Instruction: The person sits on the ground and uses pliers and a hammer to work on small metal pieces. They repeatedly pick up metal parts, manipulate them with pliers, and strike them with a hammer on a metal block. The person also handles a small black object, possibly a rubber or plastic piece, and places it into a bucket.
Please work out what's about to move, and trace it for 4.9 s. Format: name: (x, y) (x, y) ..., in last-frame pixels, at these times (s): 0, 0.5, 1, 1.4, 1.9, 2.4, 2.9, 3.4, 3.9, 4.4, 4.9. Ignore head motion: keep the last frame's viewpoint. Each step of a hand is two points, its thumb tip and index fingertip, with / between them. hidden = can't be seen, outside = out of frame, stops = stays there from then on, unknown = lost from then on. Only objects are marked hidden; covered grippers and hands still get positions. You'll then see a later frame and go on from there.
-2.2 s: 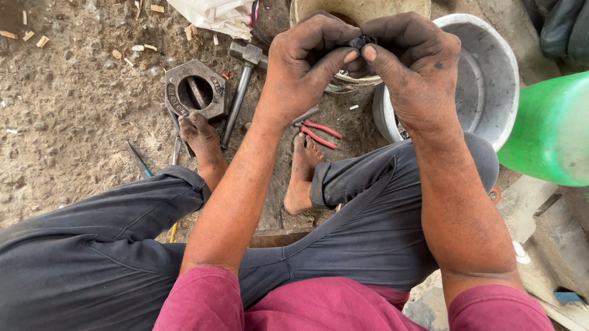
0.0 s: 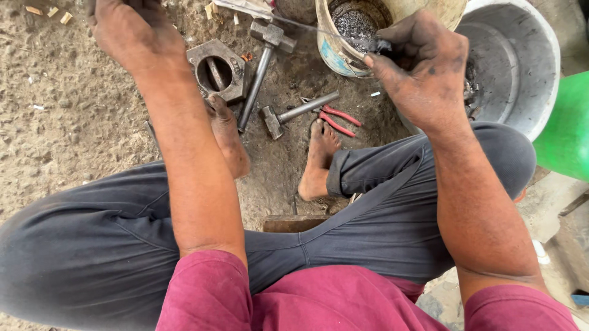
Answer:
small black wire-wound motor part: (382, 46) (379, 37) (390, 38) (429, 25) (388, 40) (397, 42) (379, 43) (371, 49) (401, 41) (372, 45) (373, 48)
bundle of thin dark wire: hidden hidden (344, 10) (365, 6) (348, 10) (331, 16) hidden hidden hidden (349, 45) (328, 27)
right hand: (373, 54)/(386, 40) (370, 45)/(387, 36) (379, 44)/(396, 33) (414, 40)/(439, 16) (382, 49)/(394, 35) (386, 51)/(402, 45) (377, 51)/(388, 42) (372, 56)/(381, 49) (389, 50)/(404, 39) (371, 54)/(383, 45) (374, 56)/(385, 47)

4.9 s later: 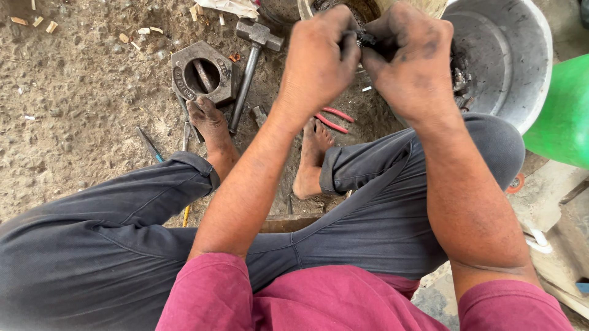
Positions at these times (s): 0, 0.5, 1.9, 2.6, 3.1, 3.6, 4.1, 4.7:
small black wire-wound motor part: (365, 38) (387, 27) (378, 35) (376, 33) (376, 38) (379, 31) (367, 32) (372, 31)
bundle of thin dark wire: (319, 18) (299, 1) (330, 31) (344, 25) (337, 36) (317, 8) (335, 29) (335, 30)
left hand: (349, 32)/(344, 33) (305, 6)/(305, 3) (356, 32)/(354, 30) (358, 36)/(358, 26) (362, 42)/(359, 36) (336, 13)/(333, 17) (360, 34)/(355, 29) (359, 36)/(355, 32)
right hand: (367, 46)/(377, 37) (377, 39)/(387, 20) (369, 43)/(383, 29) (372, 44)/(382, 32) (370, 45)/(383, 35) (373, 45)/(384, 29) (367, 43)/(376, 29) (368, 43)/(378, 30)

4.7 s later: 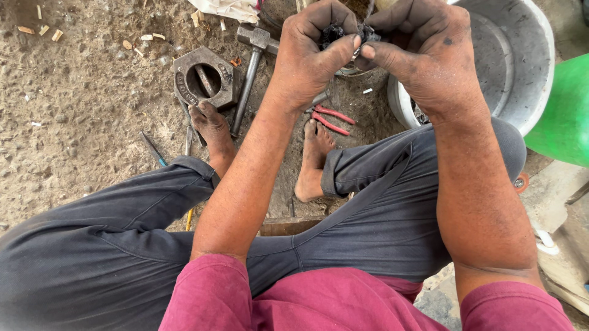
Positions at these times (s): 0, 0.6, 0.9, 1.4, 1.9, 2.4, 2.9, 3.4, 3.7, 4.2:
small black wire-wound motor part: (368, 35) (369, 37) (368, 36) (372, 32) (369, 35) (393, 63) hidden hidden hidden hidden
bundle of thin dark wire: (332, 35) (315, 22) (332, 34) (332, 35) (322, 22) (282, 45) (282, 28) (282, 7) (312, 10) (332, 19)
left hand: (356, 40)/(352, 36) (334, 31)/(331, 26) (350, 38)/(351, 28) (359, 40)/(357, 34) (339, 23)/(338, 24) (286, 13)/(287, 17) (311, 48)/(310, 49) outside (296, 6)/outside (323, 33)/(334, 25)
right hand: (364, 47)/(374, 34) (367, 48)/(371, 30) (368, 43)/(369, 26) (370, 38)/(369, 26) (370, 42)/(366, 26) (409, 55)/(405, 39) outside (310, 40)/(309, 34) (333, 9)/outside outside

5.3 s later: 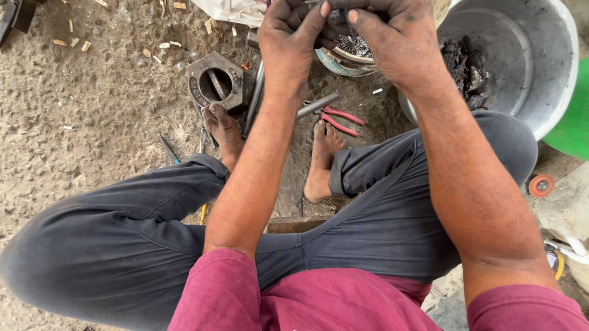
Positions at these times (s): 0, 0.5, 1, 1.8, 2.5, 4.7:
bundle of thin dark wire: (335, 18) (315, 21) (296, 24) hidden hidden hidden
left hand: (324, 8)/(320, 2) (327, 24)/(326, 28) outside (288, 20)/outside (275, 44)/(302, 0) (297, 15)/(300, 26)

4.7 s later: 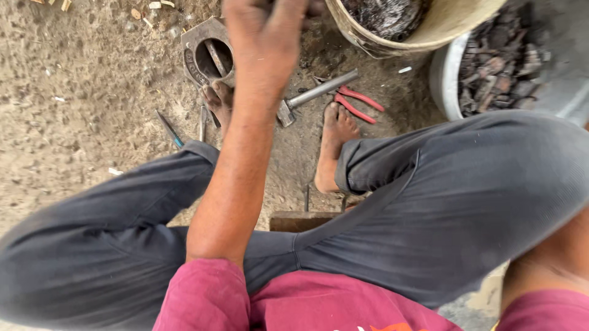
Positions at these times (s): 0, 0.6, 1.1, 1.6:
left hand: outside (343, 133)/(339, 118) unknown
right hand: (526, 10)/outside (372, 138)/(376, 91) unknown

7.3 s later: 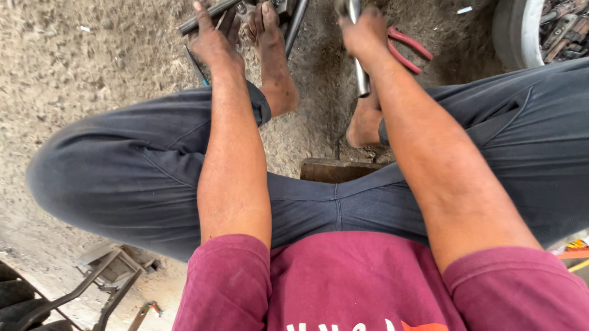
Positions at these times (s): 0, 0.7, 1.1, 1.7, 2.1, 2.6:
small steel hammer: (355, 32) (370, 35) stops
steel punch rod: (210, 15) (218, 9) (223, 6) stops
left hand: (195, 6)/(205, 11) (233, 18)/(208, 12) (289, 16)/outside outside outside outside
right hand: (342, 19)/(358, 13) (309, 15)/outside unknown

